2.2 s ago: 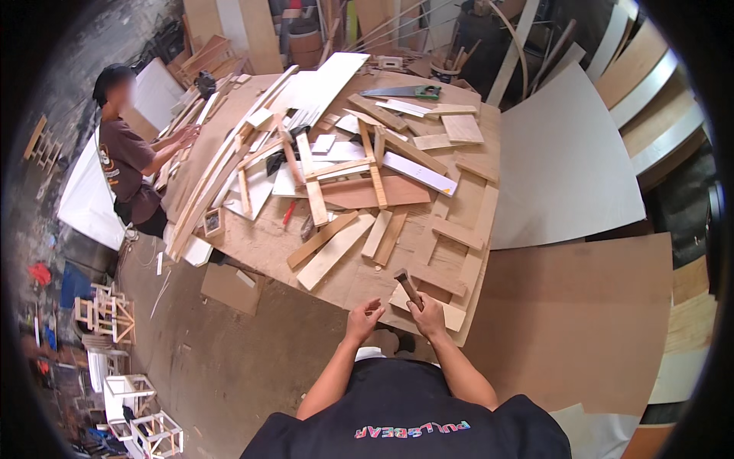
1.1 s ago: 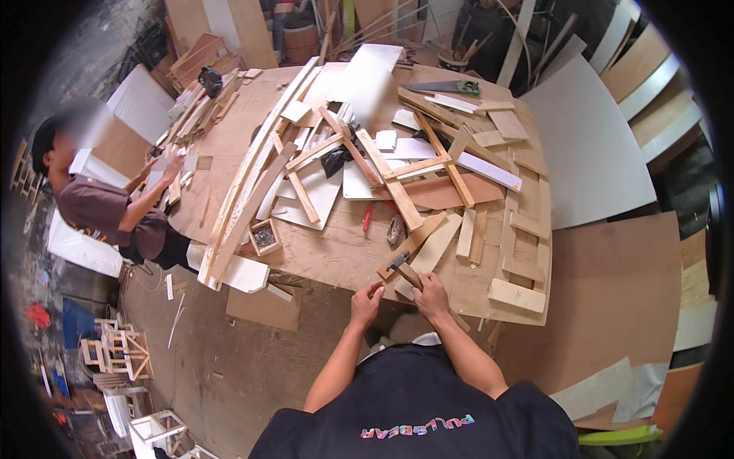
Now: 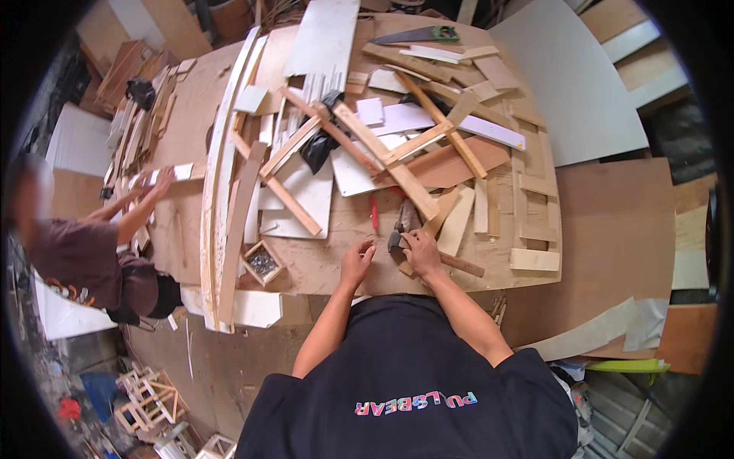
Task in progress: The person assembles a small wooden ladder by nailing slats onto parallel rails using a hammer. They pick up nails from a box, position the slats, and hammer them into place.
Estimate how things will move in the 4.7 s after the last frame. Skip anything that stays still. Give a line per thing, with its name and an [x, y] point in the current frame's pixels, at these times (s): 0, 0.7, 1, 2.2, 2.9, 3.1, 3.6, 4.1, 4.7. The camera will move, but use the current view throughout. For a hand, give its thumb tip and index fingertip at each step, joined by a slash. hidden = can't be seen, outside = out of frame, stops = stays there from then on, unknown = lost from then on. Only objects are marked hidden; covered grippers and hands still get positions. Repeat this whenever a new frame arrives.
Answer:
wooden-handled hammer: [429, 254] [395, 242] [395, 242] [395, 242] [395, 242] [397, 246] [371, 243] [386, 252] [506, 269]
small metal nail: hidden hidden hidden [278, 255] [320, 269] [329, 274] [333, 271] [380, 269] [480, 274]
left hand: [373, 247]/[370, 241] [274, 291]/[267, 283] [273, 287]/[263, 278] [279, 282]/[272, 273] [316, 269]/[318, 266] [328, 275]/[329, 271] [332, 273]/[331, 267] [378, 274]/[381, 265] [479, 276]/[479, 271]
right hand: [405, 252]/[404, 235] [279, 264]/[280, 259] [274, 268]/[271, 259] [276, 255]/[276, 253] [336, 260]/[337, 255] [379, 247]/[380, 225] [369, 247]/[371, 234] [385, 266]/[391, 252] [503, 281]/[505, 276]

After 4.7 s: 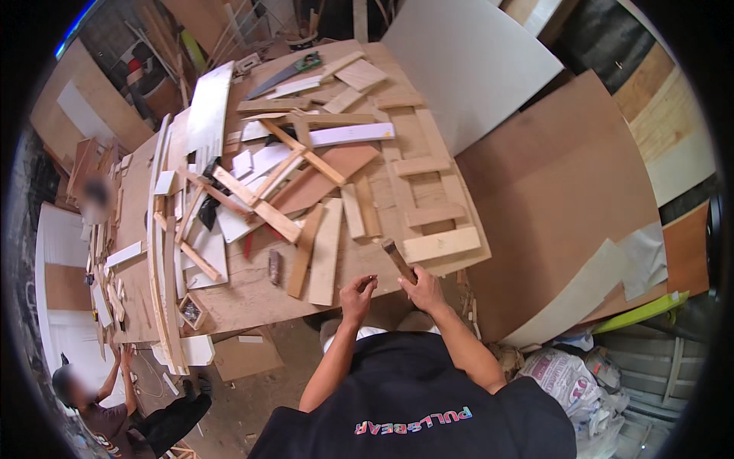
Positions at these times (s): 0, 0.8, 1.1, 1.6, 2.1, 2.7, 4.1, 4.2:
wooden-handled hammer: [403, 265] [475, 232] [459, 203] [435, 177] [444, 167] [438, 161] [433, 165] [432, 164]
small metal nail: [375, 278] [420, 215] [405, 188] [396, 174] [394, 177] [395, 174] stops
left hand: [373, 280]/[374, 275] [421, 217]/[419, 214] [406, 190]/[404, 187] [397, 175]/[395, 172] [394, 179]/[392, 176] [395, 177]/[394, 174] [400, 174]/[398, 172] [400, 174]/[399, 172]
right hand: [401, 279]/[408, 272] [472, 243]/[478, 244] [458, 215]/[463, 215] [435, 188]/[439, 182] [442, 179]/[448, 169] [438, 173]/[444, 165] [431, 175]/[437, 174] [430, 175]/[436, 175]

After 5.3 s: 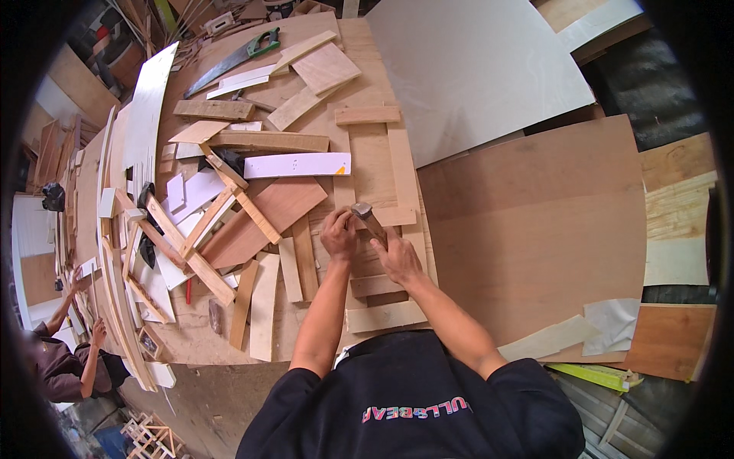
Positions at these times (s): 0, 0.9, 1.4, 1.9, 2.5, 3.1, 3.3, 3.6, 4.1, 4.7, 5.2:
left hand: [352, 217]/[350, 213] [352, 223]/[347, 206] [355, 226]/[348, 207] [354, 226]/[348, 207] [351, 230]/[346, 208] stops

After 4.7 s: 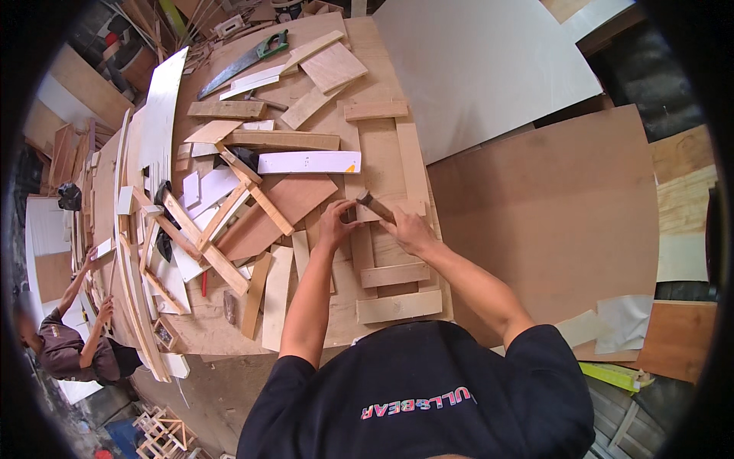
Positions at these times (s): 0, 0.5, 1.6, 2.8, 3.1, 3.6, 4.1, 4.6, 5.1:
wooden-handled hammer: [383, 212] [385, 219] [383, 213] [396, 233] [410, 261] [366, 293] [343, 300] [336, 307] [330, 291]
left hand: [361, 224]/[356, 200] [364, 224]/[358, 200] [363, 224]/[354, 199] [364, 232]/[354, 206] [377, 269]/[365, 248] [349, 292]/[336, 277] [345, 316]/[325, 303] [357, 325]/[344, 313] [303, 318]/[297, 305]
right hand: [385, 221]/[396, 215] [385, 228]/[397, 225] [382, 222]/[394, 218] [396, 245]/[406, 237] [410, 271]/[418, 257] [374, 305]/[377, 284] [350, 311]/[345, 290] [356, 324]/[348, 305] [339, 299]/[337, 278]

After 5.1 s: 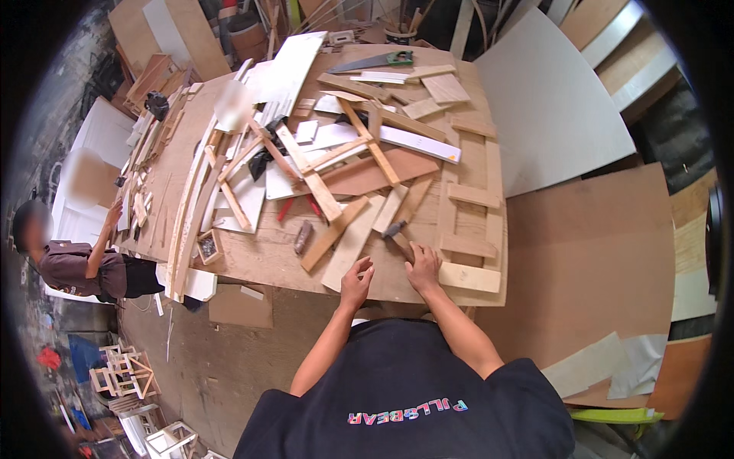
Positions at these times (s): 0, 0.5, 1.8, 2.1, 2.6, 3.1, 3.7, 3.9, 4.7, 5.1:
short wooden slat: hidden hidden [192, 203] [198, 204] [202, 207] [205, 201] [290, 227] [326, 244] [474, 262] [489, 216]
left hand: [373, 268]/[369, 257] [301, 264]/[301, 258] [205, 242]/[203, 237] [200, 227]/[199, 228] [204, 224]/[201, 228] [202, 228]/[198, 219] [268, 231]/[270, 218] [296, 245]/[298, 231] [435, 251]/[436, 244] [439, 220]/[428, 208]
right hand: [408, 264]/[413, 243] [340, 250]/[340, 241] [215, 219]/[217, 213] [198, 215]/[204, 204] [203, 214]/[210, 209] [221, 193]/[234, 176] [322, 234]/[336, 218] [356, 257]/[373, 239] [493, 271]/[504, 261] [505, 232]/[501, 229]

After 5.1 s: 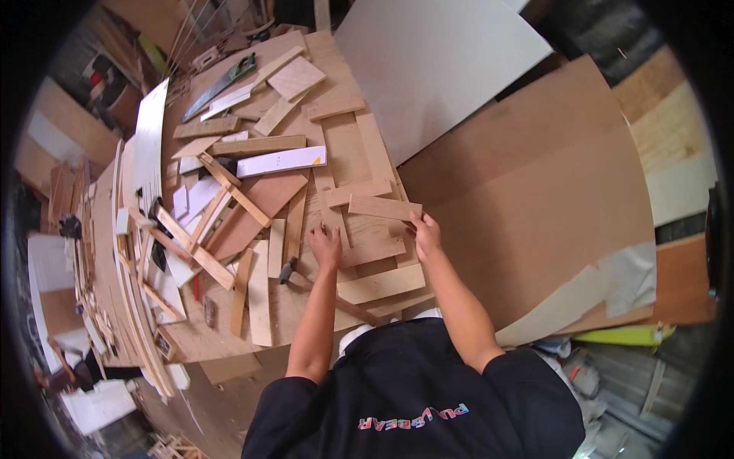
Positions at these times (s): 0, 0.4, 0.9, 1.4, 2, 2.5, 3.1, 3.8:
small wooden ladder: [357, 187] [354, 192] [362, 189] [365, 206] [358, 197] [355, 188] stops
short wooden slat: [385, 208] [377, 225] [389, 216] [395, 231] [387, 222] [381, 213] [384, 220] [368, 162]
left hand: [337, 232]/[321, 224] [344, 242]/[320, 231] [353, 241]/[327, 232] [355, 256]/[331, 246] [346, 245]/[323, 234] [345, 234]/[322, 222] [348, 242]/[324, 229] [314, 171]/[310, 146]
right hand: [412, 215]/[409, 211] [403, 220]/[402, 217] [415, 212]/[414, 207] [420, 225]/[419, 220] [412, 214]/[412, 208] [409, 206]/[409, 202] [412, 217]/[411, 214] [393, 151]/[393, 151]

